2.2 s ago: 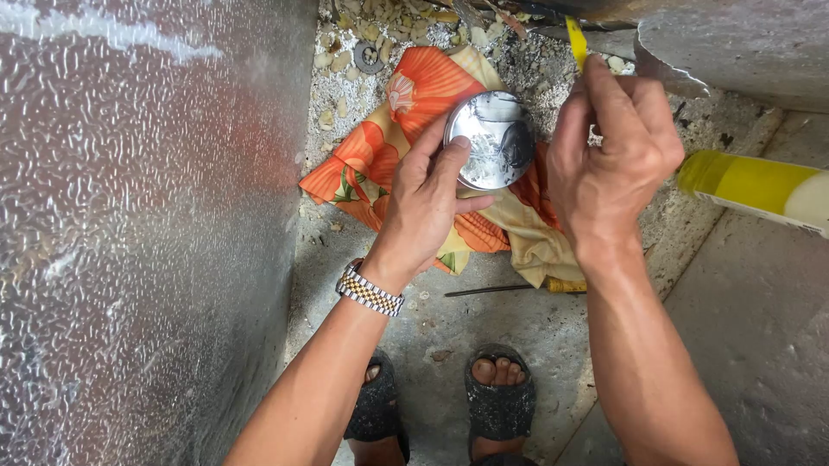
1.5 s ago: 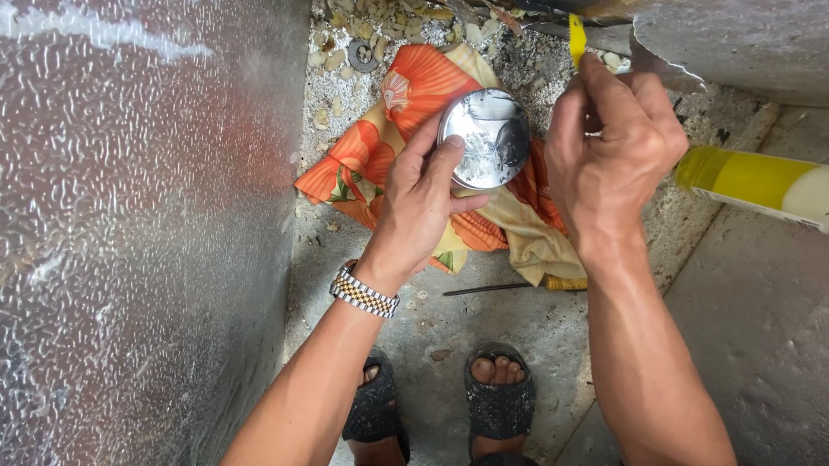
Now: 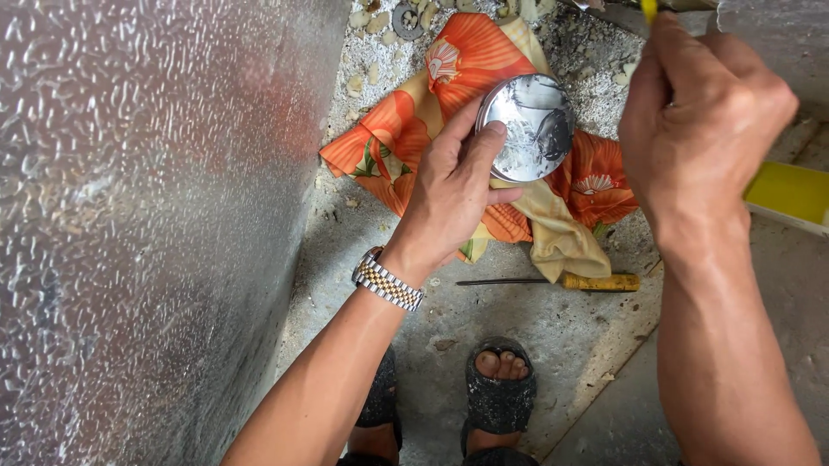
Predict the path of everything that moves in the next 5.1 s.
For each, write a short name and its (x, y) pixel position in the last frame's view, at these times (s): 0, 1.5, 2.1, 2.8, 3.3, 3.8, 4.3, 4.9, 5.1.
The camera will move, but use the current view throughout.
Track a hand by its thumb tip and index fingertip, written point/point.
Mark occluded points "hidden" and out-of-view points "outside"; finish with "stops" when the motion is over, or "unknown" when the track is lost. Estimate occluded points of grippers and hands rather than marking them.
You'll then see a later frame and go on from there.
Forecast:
round metal lid with grey paste: (525, 127) (528, 130) (526, 129) (525, 128) (526, 125) (528, 122) (523, 130) (519, 145) (521, 147)
small yellow plastic spatula: (649, 9) (633, 26) (646, 24) (652, 23) (638, 27) (643, 27) (594, 134) (573, 146) (567, 146)
left hand: (500, 129)/(500, 89) (501, 132)/(506, 92) (496, 132)/(499, 94) (496, 130)/(499, 94) (498, 129)/(501, 91) (501, 127)/(500, 87) (490, 129)/(495, 90) (488, 136)/(497, 98) (496, 138)/(512, 103)
right hand: (661, 27)/(651, 17) (629, 75)/(639, 57) (647, 55)/(664, 39) (654, 53)/(667, 34) (632, 73)/(637, 65) (641, 69)/(657, 53) (626, 150)/(617, 137) (608, 151)/(592, 139) (606, 150)/(585, 141)

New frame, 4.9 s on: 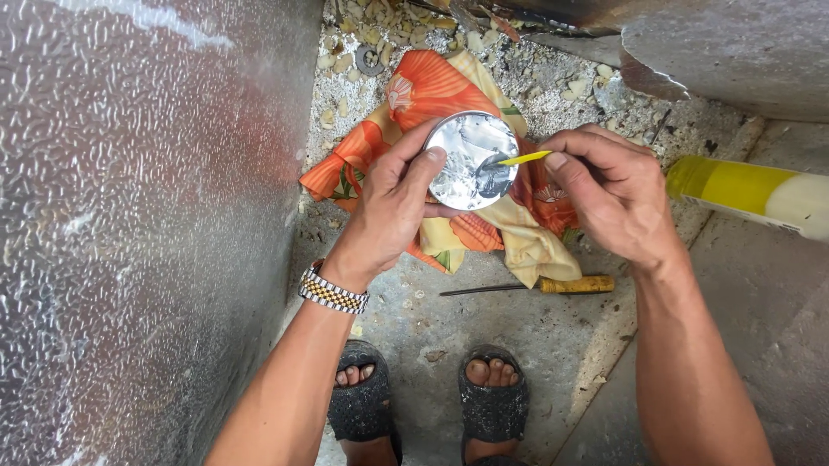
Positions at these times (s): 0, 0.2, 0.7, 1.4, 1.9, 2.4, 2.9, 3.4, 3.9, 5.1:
round metal lid with grey paste: (471, 160) (472, 163) (470, 162) (453, 153) (456, 147) (463, 148) (464, 151) (466, 153) (467, 155) (466, 161)
small yellow plastic spatula: (521, 158) (516, 159) (513, 170) (511, 175) (544, 155) (564, 83) (562, 49) (576, 27) (574, 36) (561, 64)
left hand: (440, 154)/(450, 120) (446, 156)/(462, 124) (444, 153)/(461, 122) (422, 150)/(429, 115) (433, 146)/(423, 119) (435, 153)/(427, 124) (436, 158)/(439, 124) (436, 163)/(435, 127) (437, 163)/(441, 128) (437, 173)/(438, 136)
right hand: (552, 161)/(538, 150) (550, 160)/(531, 153) (547, 165)/(529, 160) (537, 184)/(524, 166) (568, 173)/(555, 151) (587, 100)/(587, 80) (576, 53)/(581, 51) (595, 35)/(595, 27) (598, 43)/(592, 42) (548, 95)/(537, 93)

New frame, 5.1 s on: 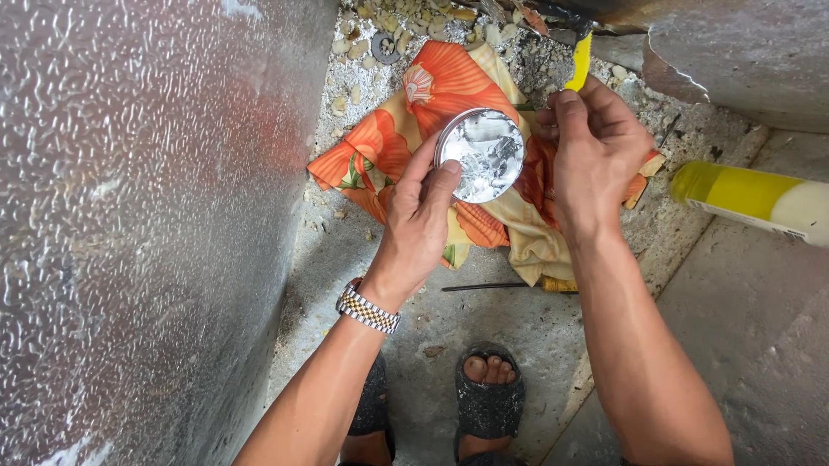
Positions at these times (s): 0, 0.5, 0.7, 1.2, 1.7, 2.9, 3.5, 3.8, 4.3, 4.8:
small yellow plastic spatula: (580, 62) (580, 58) (582, 50) (570, 39) (583, 56) (585, 50) (588, 44) (586, 45) (576, 41) (578, 52)
right hand: (565, 93)/(554, 90) (576, 95)/(566, 93) (581, 86)/(573, 72) (568, 68)/(554, 65) (582, 86)/(561, 89) (591, 84)/(571, 79) (595, 73)/(572, 79) (594, 69)/(569, 87) (583, 70)/(569, 54) (582, 83)/(569, 69)

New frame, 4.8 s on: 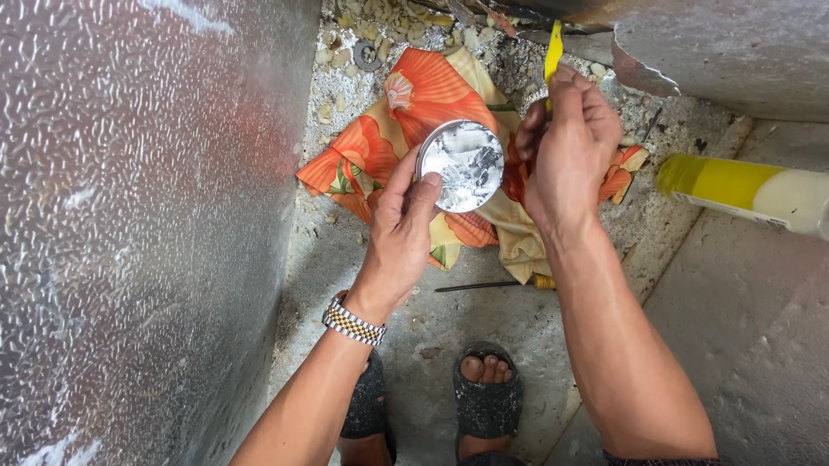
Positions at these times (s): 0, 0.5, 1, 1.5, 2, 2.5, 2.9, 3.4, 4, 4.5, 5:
small yellow plastic spatula: (553, 52) (551, 50) (536, 44) (532, 45) (552, 52) (553, 58) (576, 43) (574, 57) (564, 61) (570, 58) (560, 80)
right hand: (559, 82)/(546, 68) (562, 76)/(544, 72) (537, 72)/(524, 67) (539, 75)/(522, 73) (568, 80)/(557, 73) (562, 79)/(567, 67) (594, 46)/(588, 51) (587, 73)/(584, 68) (569, 88)/(569, 84) (580, 76)/(573, 78) (566, 99)/(588, 74)

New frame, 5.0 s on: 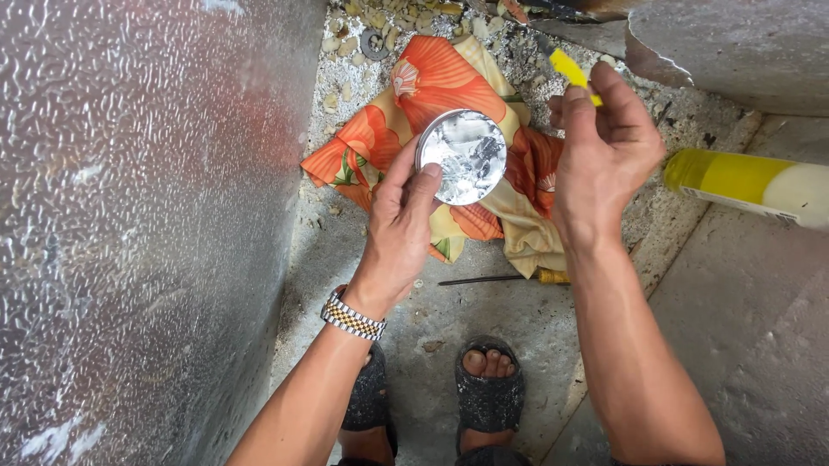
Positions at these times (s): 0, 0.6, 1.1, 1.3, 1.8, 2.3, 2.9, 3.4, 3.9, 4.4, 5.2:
small yellow plastic spatula: (569, 70) (572, 48) (568, 36) (569, 40) (564, 40) (560, 31) (551, 55) (552, 38) (566, 34) (577, 38) (565, 56)
right hand: (575, 89)/(598, 65) (574, 74)/(567, 81) (567, 58)/(560, 69) (568, 63)/(562, 74) (558, 62)/(555, 72) (563, 52)/(552, 54) (554, 80)/(547, 79) (555, 65)/(545, 64) (570, 61)/(565, 61) (594, 67)/(578, 57) (572, 84)/(586, 53)

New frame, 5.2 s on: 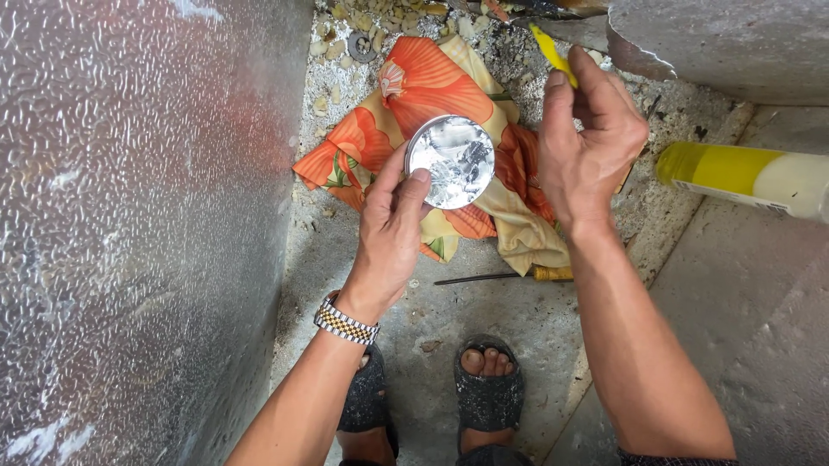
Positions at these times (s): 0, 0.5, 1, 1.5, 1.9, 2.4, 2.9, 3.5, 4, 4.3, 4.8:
small yellow plastic spatula: (551, 52) (531, 64) (538, 35) (539, 40) (538, 56) (550, 35) (542, 63) (546, 35) (543, 39) stops
right hand: (558, 79)/(572, 48) (534, 98)/(532, 92) (537, 65)/(539, 61) (533, 71)/(539, 64) (536, 94)/(541, 87) (551, 63)/(547, 60) (542, 100)/(538, 95) (546, 63)/(543, 57) (545, 70)/(549, 63) (542, 72)/(548, 64) (541, 76)/(536, 71)

